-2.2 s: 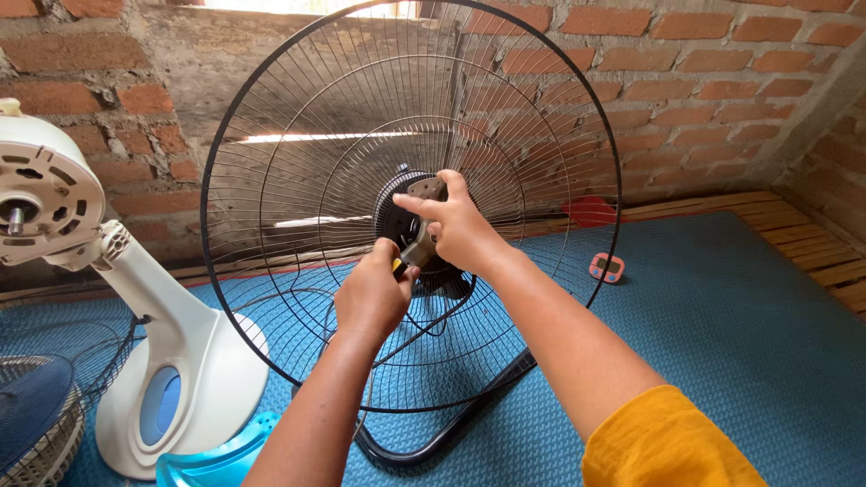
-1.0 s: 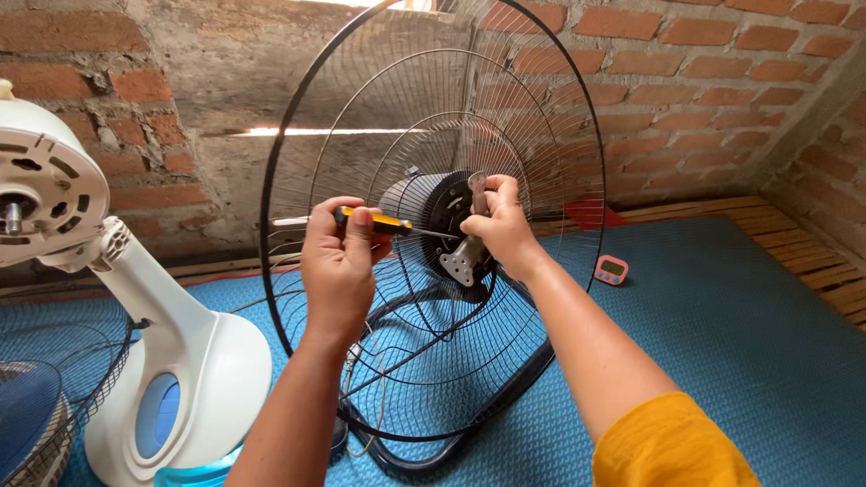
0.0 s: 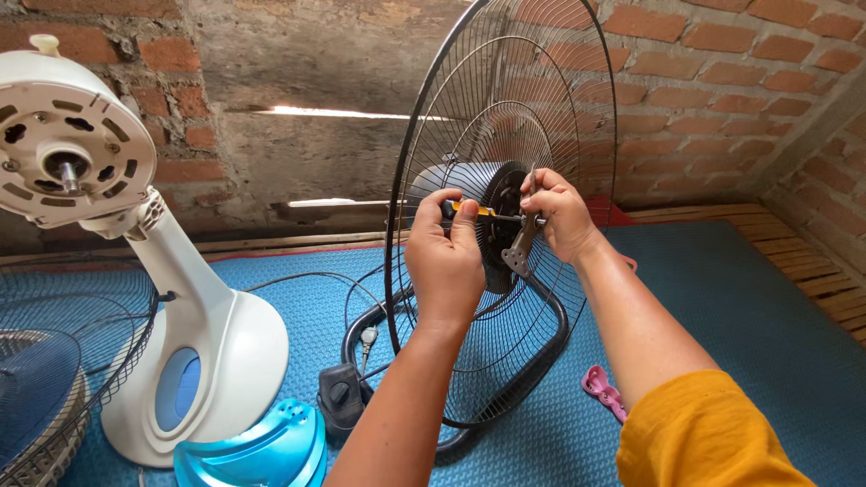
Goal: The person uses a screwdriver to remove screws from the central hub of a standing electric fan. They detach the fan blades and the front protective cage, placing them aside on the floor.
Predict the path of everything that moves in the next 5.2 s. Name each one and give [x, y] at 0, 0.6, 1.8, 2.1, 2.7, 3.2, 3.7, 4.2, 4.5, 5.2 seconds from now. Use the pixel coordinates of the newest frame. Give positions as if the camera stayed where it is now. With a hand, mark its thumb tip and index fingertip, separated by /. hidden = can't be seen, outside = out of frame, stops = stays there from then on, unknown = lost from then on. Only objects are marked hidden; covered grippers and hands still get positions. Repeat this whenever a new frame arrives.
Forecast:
yellow and black screwdriver: [487, 212] [478, 213] [478, 206] [476, 209] [473, 213] [481, 211] [480, 211] [482, 214] [476, 211] [467, 211]
three-armed metal blade bracket: [528, 227] [523, 230] [519, 232] [519, 232] [520, 230] [523, 224] [522, 225] [524, 227] [521, 231] [507, 235]
left hand: [473, 201]/[463, 197] [460, 202]/[456, 197] [470, 207]/[458, 202] [476, 209]/[455, 205] [469, 220]/[455, 215] [481, 215]/[466, 212] [478, 215]/[464, 213] [478, 219]/[463, 213] [453, 220]/[464, 189] [461, 210]/[444, 206]
right hand: [530, 201]/[528, 188] [525, 203]/[523, 191] [519, 203]/[518, 192] [517, 203]/[516, 190] [520, 199]/[518, 188] [527, 196]/[524, 183] [526, 197]/[523, 183] [526, 196]/[523, 184] [522, 200]/[520, 186] [504, 208]/[501, 192]

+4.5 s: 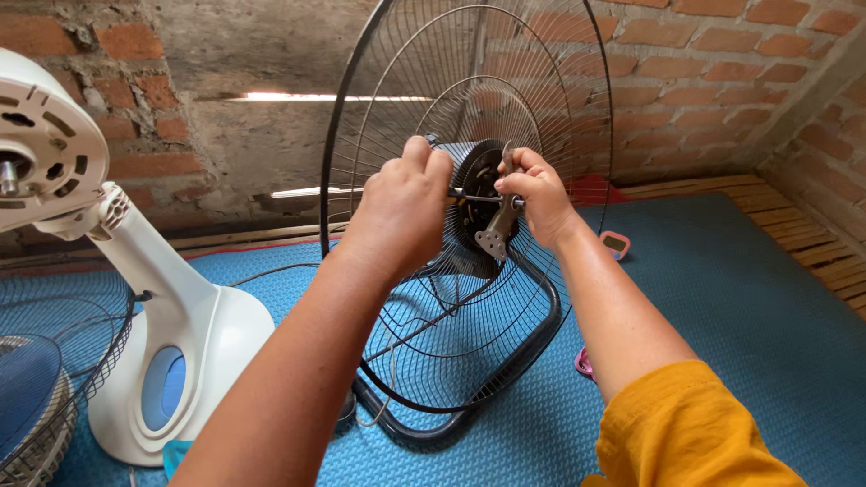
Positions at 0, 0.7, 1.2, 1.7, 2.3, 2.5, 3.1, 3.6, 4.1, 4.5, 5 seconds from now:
yellow and black screwdriver: [453, 195] [444, 195] [438, 198] [435, 193] [425, 185] [427, 187] [419, 183] [423, 185] [415, 190] [403, 201] [396, 215]
three-armed metal blade bracket: [503, 214] [489, 219] [486, 217] [482, 216] [483, 217] [481, 217] [481, 215] [480, 216] [479, 216] [473, 219] [471, 217]
black floor fan with wire guard: [474, 206] [464, 209] [461, 210] [459, 208] [460, 206] [459, 206] [458, 206] [457, 207] stops
left hand: [430, 205]/[439, 173] [437, 194]/[420, 192] [431, 208]/[424, 179] [432, 177]/[417, 163] [416, 171]/[400, 159] [422, 171]/[401, 146] [411, 166]/[387, 137] [420, 172]/[407, 128] [411, 194]/[399, 158] [391, 198]/[380, 179] [392, 217]/[383, 208]
right hand: [503, 182]/[501, 168] [485, 191]/[481, 175] [479, 188]/[481, 175] [474, 192]/[478, 176] [475, 187]/[477, 174] [472, 188]/[476, 175] [473, 188]/[475, 176] [472, 188]/[476, 176] [472, 189]/[475, 177] [471, 201]/[477, 182] [473, 197]/[484, 187]

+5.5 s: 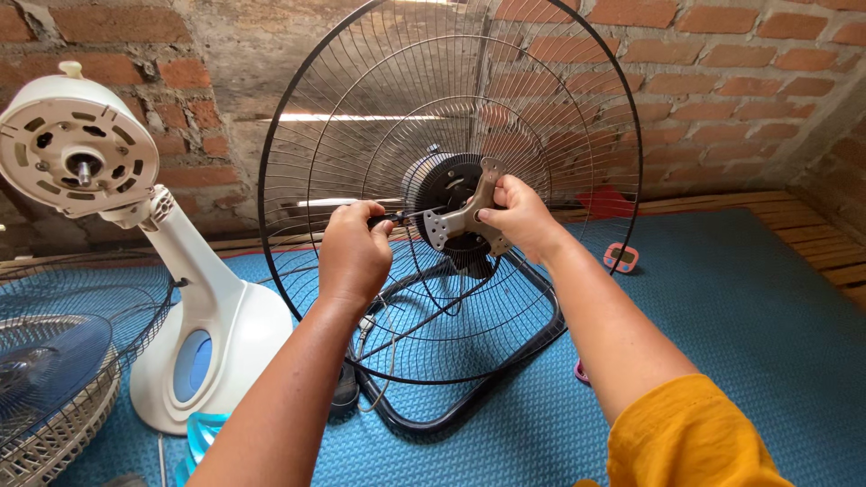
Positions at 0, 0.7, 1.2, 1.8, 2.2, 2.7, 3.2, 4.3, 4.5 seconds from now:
yellow and black screwdriver: [387, 219] [389, 219] [394, 199] [386, 200] [431, 191] [457, 191] [468, 198] [334, 229] [250, 258]
three-armed metal blade bracket: [472, 215] [474, 215] [469, 217] [475, 214] [478, 214] [474, 211] [479, 217] [385, 249] [312, 278]
left hand: [387, 220]/[380, 212] [385, 222]/[378, 215] [382, 197]/[378, 196] [382, 203]/[383, 208] [445, 218]/[419, 226] [459, 228]/[448, 228] [464, 225]/[458, 226] [350, 245]/[321, 276] [264, 274]/[242, 305]
right hand: [480, 212]/[476, 188] [481, 220]/[478, 182] [482, 217]/[478, 191] [483, 215]/[478, 184] [483, 223]/[477, 202] [474, 223]/[470, 203] [478, 228]/[471, 210] [393, 256]/[389, 236] [320, 280]/[317, 259]

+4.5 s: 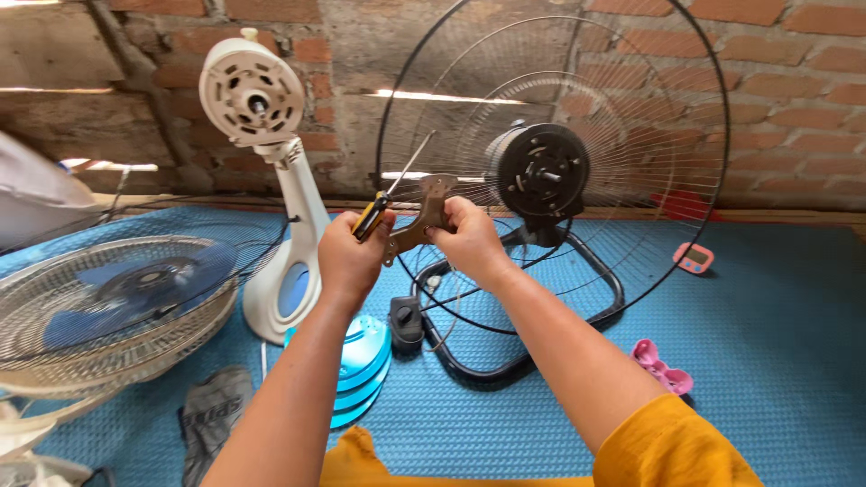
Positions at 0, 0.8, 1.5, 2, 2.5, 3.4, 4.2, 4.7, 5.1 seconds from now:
yellow and black screwdriver: [383, 202] [291, 299] [282, 281] [400, 259] [409, 248] [467, 231] [452, 207] [492, 214] [496, 209]
three-armed metal blade bracket: [426, 225] [334, 321] [339, 332] stops
black floor fan with wire guard: [539, 176] [539, 176] [539, 176] [539, 176] [534, 184] [518, 177] [517, 190] [527, 187] [525, 187]
left hand: [394, 215]/[370, 239] [295, 317]/[282, 332] [299, 286]/[288, 308] [412, 273]/[402, 277] [421, 265]/[410, 285] [477, 243]/[445, 233] [467, 211]/[445, 204] [495, 221]/[488, 214] [496, 215]/[488, 219]
right hand: [428, 231]/[427, 214] [333, 330]/[350, 303] [340, 292]/[326, 284] [486, 238]/[494, 218] [538, 269]/[553, 244] [544, 263]/[557, 237] [517, 234]/[532, 202] [529, 202]/[529, 188] [526, 202]/[526, 190]

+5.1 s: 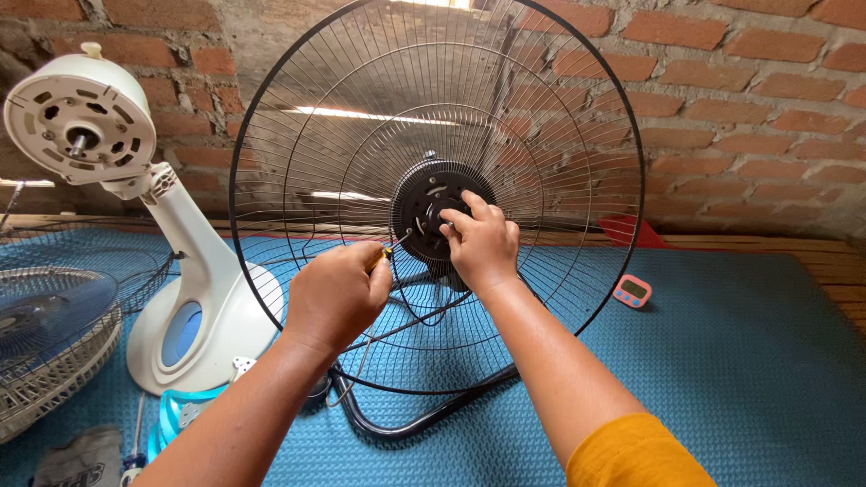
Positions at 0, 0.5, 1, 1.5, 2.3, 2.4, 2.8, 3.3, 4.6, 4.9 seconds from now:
yellow and black screwdriver: [387, 252] [386, 248] [393, 251] [373, 245] [386, 245] [385, 243] [364, 258] [387, 246] [392, 243] [393, 239]
left hand: [385, 260]/[379, 263] [386, 256]/[380, 259] [393, 262]/[382, 254] [381, 245]/[361, 240] [376, 271]/[374, 270] [375, 266]/[368, 266] [361, 277]/[348, 253] [373, 271]/[371, 270] [376, 273]/[377, 269] [378, 268]/[374, 263]
right hand: [444, 230]/[444, 216] [443, 224]/[444, 210] [441, 223]/[442, 209] [429, 226]/[432, 212] [429, 250]/[430, 213] [429, 250]/[430, 213] [428, 245]/[430, 212] [430, 256]/[423, 209] [430, 251]/[426, 232] [425, 248]/[420, 231]

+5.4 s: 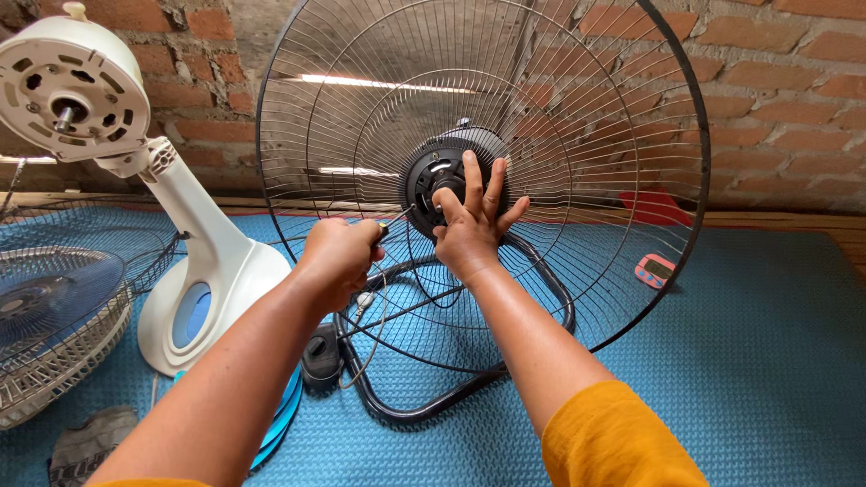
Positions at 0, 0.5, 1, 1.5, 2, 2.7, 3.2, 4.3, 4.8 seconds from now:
yellow and black screwdriver: [383, 230] [394, 224] [390, 237] [392, 225] [388, 225] [387, 230] [390, 226] [408, 215] [394, 234]
left hand: [380, 228]/[375, 239] [381, 245]/[378, 243] [395, 246]/[375, 228] [382, 230]/[372, 230] [380, 232]/[368, 228] [388, 233]/[370, 224] [381, 225]/[371, 227] [393, 242]/[389, 229] [395, 240]/[382, 234]

